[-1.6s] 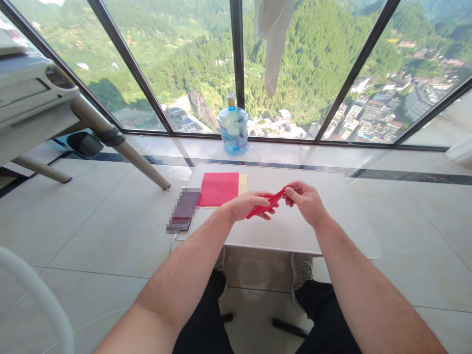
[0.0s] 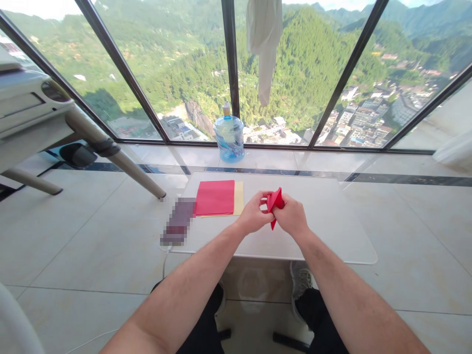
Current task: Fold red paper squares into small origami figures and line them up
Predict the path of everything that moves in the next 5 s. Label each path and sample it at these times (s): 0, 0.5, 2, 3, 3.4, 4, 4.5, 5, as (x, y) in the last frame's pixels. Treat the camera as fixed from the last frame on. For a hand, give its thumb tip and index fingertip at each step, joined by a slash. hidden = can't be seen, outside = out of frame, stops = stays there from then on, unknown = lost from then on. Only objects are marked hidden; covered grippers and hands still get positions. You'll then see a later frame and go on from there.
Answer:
folded red origami paper: (275, 204) (278, 206) (271, 203) (260, 195) (266, 200) (271, 204) (269, 213) (270, 209)
left hand: (274, 216)/(276, 196) (277, 220)/(280, 199) (262, 201)/(265, 189) (258, 190)/(251, 187) (268, 197)/(260, 186) (273, 202)/(271, 196) (271, 199)/(266, 209) (269, 201)/(268, 208)
right hand: (274, 205)/(274, 206) (277, 205)/(278, 207) (282, 202)/(272, 192) (269, 200)/(269, 199) (274, 197)/(272, 197) (275, 199)/(272, 197) (272, 205)/(266, 200) (273, 202)/(270, 201)

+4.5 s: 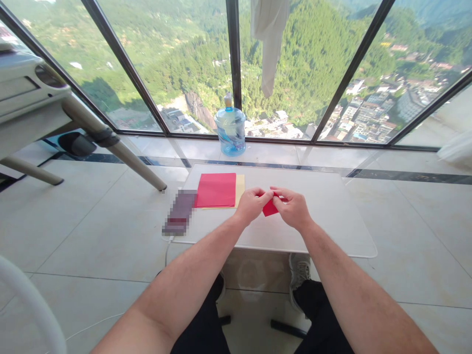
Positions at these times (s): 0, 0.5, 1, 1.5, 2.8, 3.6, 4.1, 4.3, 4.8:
folded red origami paper: (270, 206) (272, 202) (271, 198) (271, 199) (272, 196) (272, 204) (273, 211) (272, 212) (265, 199)
left hand: (273, 192)/(267, 202) (271, 194)/(269, 201) (272, 195)/(269, 191) (271, 192)/(268, 192) (275, 195)/(271, 192) (273, 193)/(271, 194) (270, 197)/(271, 200) (269, 197)/(269, 202) (259, 188)/(261, 191)
right hand: (274, 198)/(267, 193) (274, 195)/(271, 194) (275, 191)/(276, 193) (274, 192)/(278, 189) (274, 195)/(271, 196) (275, 193)/(275, 194) (272, 199)/(272, 199) (272, 200)/(272, 200) (273, 199)/(275, 196)

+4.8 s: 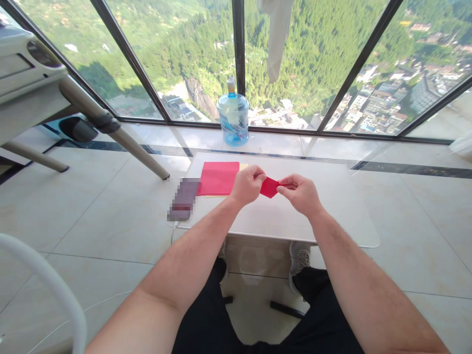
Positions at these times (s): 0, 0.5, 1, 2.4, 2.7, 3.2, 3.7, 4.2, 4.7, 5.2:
folded red origami paper: (270, 188) (270, 190) (268, 187) (278, 193) (279, 200) (279, 194) (277, 193) (277, 192) (275, 176) (274, 171)
left hand: (264, 176)/(265, 180) (264, 176)/(265, 181) (261, 176)/(263, 181) (271, 182)/(270, 186) (271, 194)/(268, 197) (269, 188)/(268, 192) (267, 187)/(265, 191) (265, 188)/(264, 191) (265, 181)/(262, 183) (268, 180)/(266, 182)
right hand: (278, 188)/(280, 185) (278, 188)/(276, 185) (276, 188)/(277, 188) (278, 184)/(277, 188) (278, 192)/(277, 197) (279, 184)/(281, 185) (282, 182)/(281, 184) (283, 180)/(284, 183) (285, 176)/(285, 172) (278, 185)/(284, 166)

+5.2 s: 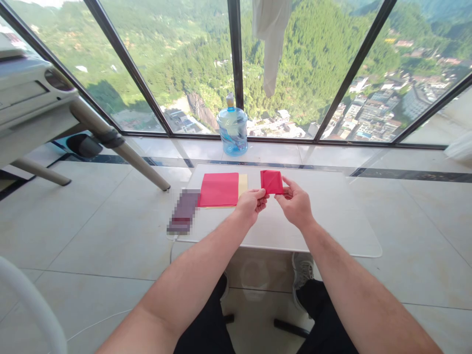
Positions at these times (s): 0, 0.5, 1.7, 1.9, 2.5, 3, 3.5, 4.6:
folded red origami paper: (272, 182) (272, 182) (279, 183) (277, 182) (284, 188) (280, 186) (277, 190) (267, 194)
left hand: (266, 190)/(264, 192) (267, 189)/(264, 192) (274, 191)/(269, 195) (270, 189)/(266, 193) (277, 194)/(272, 199) (274, 193)/(269, 197) (279, 194)/(278, 186) (274, 190)/(272, 188)
right hand: (276, 195)/(282, 176) (276, 194)/(280, 174) (276, 189)/(277, 189) (281, 185)/(283, 189) (276, 190)/(279, 188) (279, 187)/(282, 185) (276, 192)/(277, 193) (273, 192)/(272, 193)

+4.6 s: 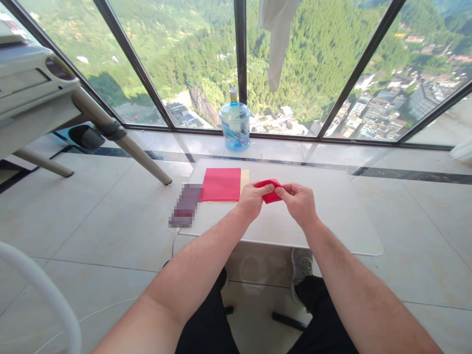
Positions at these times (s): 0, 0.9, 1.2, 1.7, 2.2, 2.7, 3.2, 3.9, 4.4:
left hand: (277, 185)/(275, 183) (282, 190)/(277, 190) (282, 191)/(278, 191) (284, 190)/(279, 189) (282, 189)/(278, 188) (284, 190)/(279, 188) (284, 189)/(281, 187) (287, 195)/(285, 190) (285, 190)/(284, 186)
right hand: (275, 188)/(275, 189) (280, 192)/(279, 190) (281, 191)/(278, 190) (280, 189)/(280, 188) (276, 190)/(279, 183) (277, 189)/(280, 187) (280, 186)/(284, 186) (284, 182)/(284, 186) (277, 187)/(278, 184)

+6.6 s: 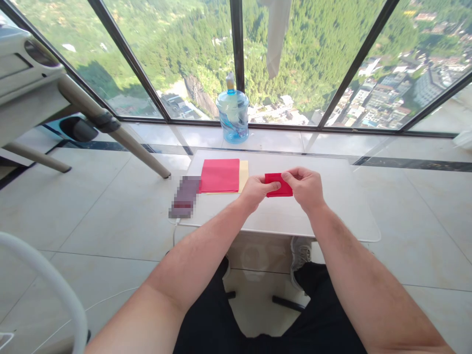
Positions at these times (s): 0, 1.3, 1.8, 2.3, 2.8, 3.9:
folded red origami paper: (278, 185) (277, 174) (278, 177) (282, 179) (281, 175) (280, 174)
left hand: (285, 184)/(282, 180) (268, 178)/(268, 169) (268, 180)/(271, 169) (278, 184)/(276, 176) (273, 179)/(273, 171) (270, 178)/(271, 170)
right hand: (282, 174)/(284, 177) (286, 176)/(292, 172) (285, 179)/(293, 177) (281, 182)/(287, 179) (286, 181)/(284, 176) (292, 179)/(284, 172)

